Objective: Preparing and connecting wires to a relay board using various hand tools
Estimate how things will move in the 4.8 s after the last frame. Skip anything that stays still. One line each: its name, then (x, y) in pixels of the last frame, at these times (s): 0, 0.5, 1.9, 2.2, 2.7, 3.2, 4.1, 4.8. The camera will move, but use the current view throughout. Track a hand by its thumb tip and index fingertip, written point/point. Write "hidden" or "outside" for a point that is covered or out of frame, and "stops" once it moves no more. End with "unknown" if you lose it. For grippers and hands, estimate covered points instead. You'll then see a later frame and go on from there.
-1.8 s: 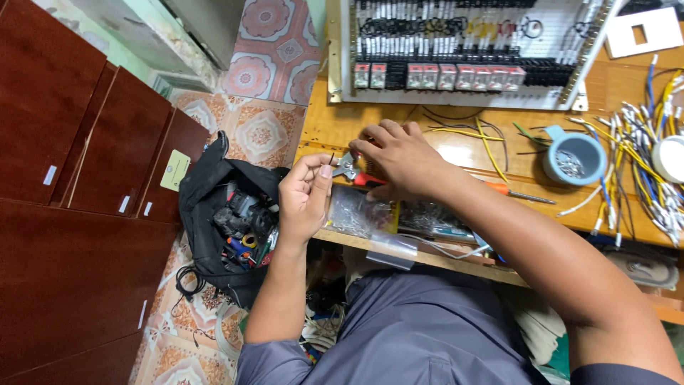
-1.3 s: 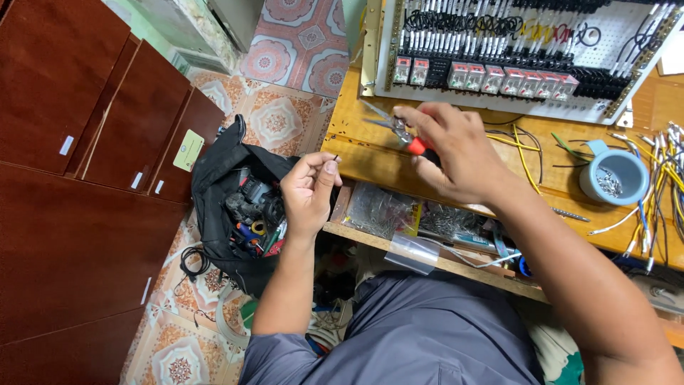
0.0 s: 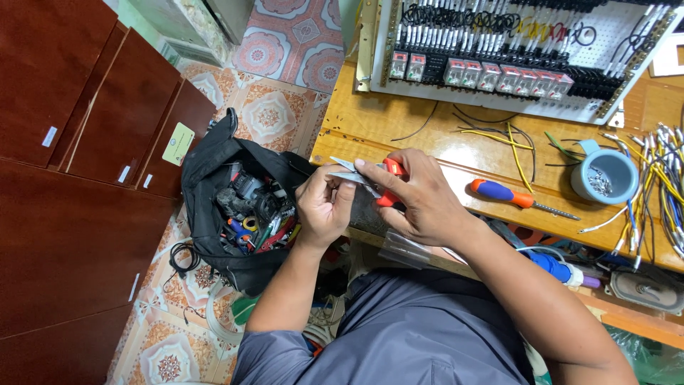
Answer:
red-handled snips: (383, 186) (363, 186) (368, 150) (366, 163) (365, 147) stops
short black wire: hidden hidden hidden hidden (377, 205) (441, 188) (551, 158) (542, 141)
left hand: (349, 173)/(353, 176) (330, 175)/(334, 172) (282, 133)/(283, 121) (296, 154)/(300, 132) (374, 159)/(386, 156) (524, 173)/(533, 158) (537, 137)/(546, 137) (538, 142)/(550, 137)
right hand: (378, 203)/(362, 164) (369, 206)/(342, 157) (362, 174)/(363, 137) (369, 184)/(373, 143) outside (616, 180)/(614, 178) (632, 156)/(624, 148) (569, 132)/(564, 124)

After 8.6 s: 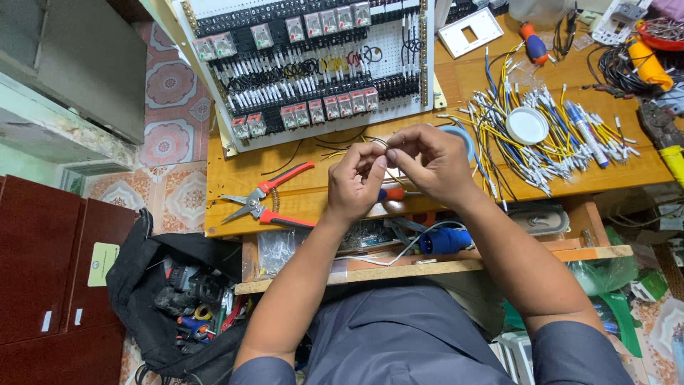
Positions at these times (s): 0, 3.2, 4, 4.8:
short black wire: (377, 140) (386, 150) (373, 155) (367, 140)
yellow-handled crimping tool: (671, 153) (666, 191) (471, 131) (472, 137)
left hand: (384, 156)/(386, 153) (371, 152)/(373, 137) (374, 159)/(373, 145) (374, 159)/(378, 147)
right hand: (391, 150)/(391, 140) (656, 117)/(661, 106) (504, 153)/(458, 111) (497, 139)/(458, 113)

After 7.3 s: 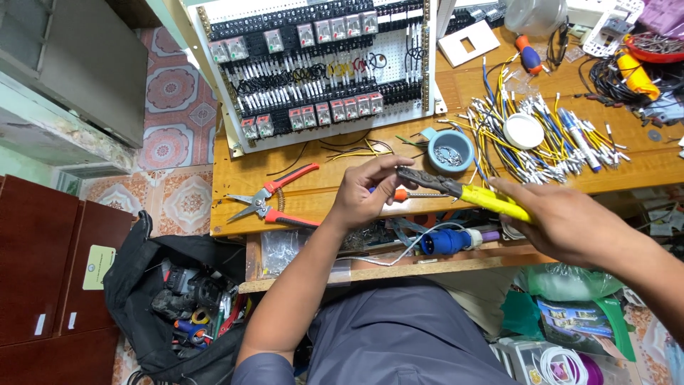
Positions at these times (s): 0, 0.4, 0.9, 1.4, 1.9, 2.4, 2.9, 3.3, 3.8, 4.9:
short black wire: hidden hidden (345, 224) (331, 214) (371, 225) (355, 228) (366, 245) (361, 222) (304, 249) (244, 230)
yellow-handled crimping tool: (486, 198) (523, 226) (674, 170) (663, 167) (618, 155) stops
left hand: (402, 178)/(412, 162) (422, 202)/(435, 166) (354, 225)/(355, 224) (295, 213)/(294, 214) (342, 231)/(338, 226) (321, 231)/(321, 227) (333, 238)/(334, 236) (333, 239)/(332, 234) (292, 241)/(295, 228) (242, 234)/(244, 229)
right hand: (509, 221)/(491, 182) (545, 263)/(514, 214) (653, 201)/outside (648, 192)/outside (441, 219)/(440, 180) (377, 228)/(371, 225) (398, 231)/(405, 234) (395, 214)/(389, 215) (339, 223)/(344, 220) (291, 231)/(267, 190)

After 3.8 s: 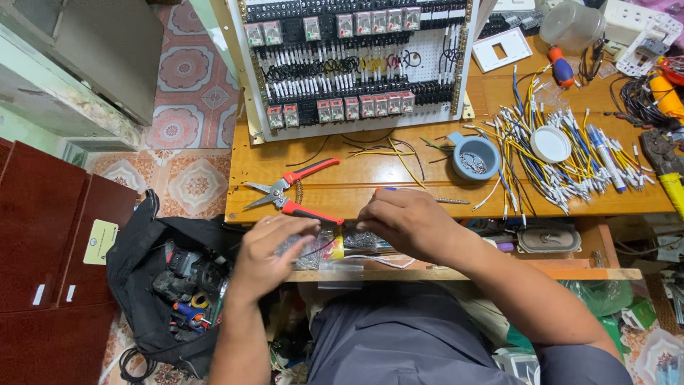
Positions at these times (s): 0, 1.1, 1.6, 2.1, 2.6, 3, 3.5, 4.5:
red-handled snips: (287, 192) (288, 198) (302, 179) (302, 210) (307, 210) (310, 211) (312, 211) (314, 218)
short black wire: (324, 245) (263, 219) (255, 211) (257, 202) hidden hidden hidden hidden
left hand: (312, 236)/(317, 223) (260, 224)/(263, 218) (249, 213)/(253, 204) (260, 205)/(263, 200) (276, 206)/(282, 205) (275, 207)/(280, 209) stops
right hand: (361, 222)/(367, 219) (307, 224)/(287, 180) (312, 207)/(288, 154) (313, 232)/(288, 189) (308, 227)/(289, 192) (312, 229)/(291, 194) (312, 232)/(291, 196) (315, 235)/(291, 198)

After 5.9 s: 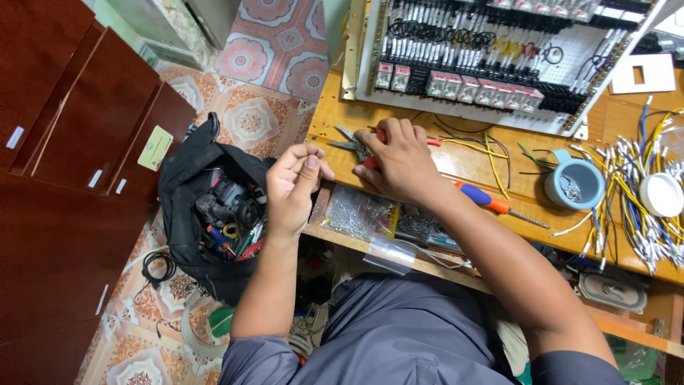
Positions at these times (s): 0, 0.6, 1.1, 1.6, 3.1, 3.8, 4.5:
red-handled snips: (369, 149) (383, 148) stops
short black wire: hidden hidden hidden (568, 176) (527, 141) (528, 141) (520, 145)
left hand: (312, 154)/(321, 149) (327, 153)/(330, 147) (519, 183)/(524, 181) (561, 168)/(569, 169) (527, 158)/(538, 160) (532, 162)/(541, 163) (520, 158)/(533, 141)
right hand: (359, 173)/(360, 135) (530, 165)/(532, 157) (569, 188)/(571, 180) (584, 186)/(574, 176) (548, 150)/(544, 153) (544, 152)/(540, 153) (531, 155)/(539, 144)

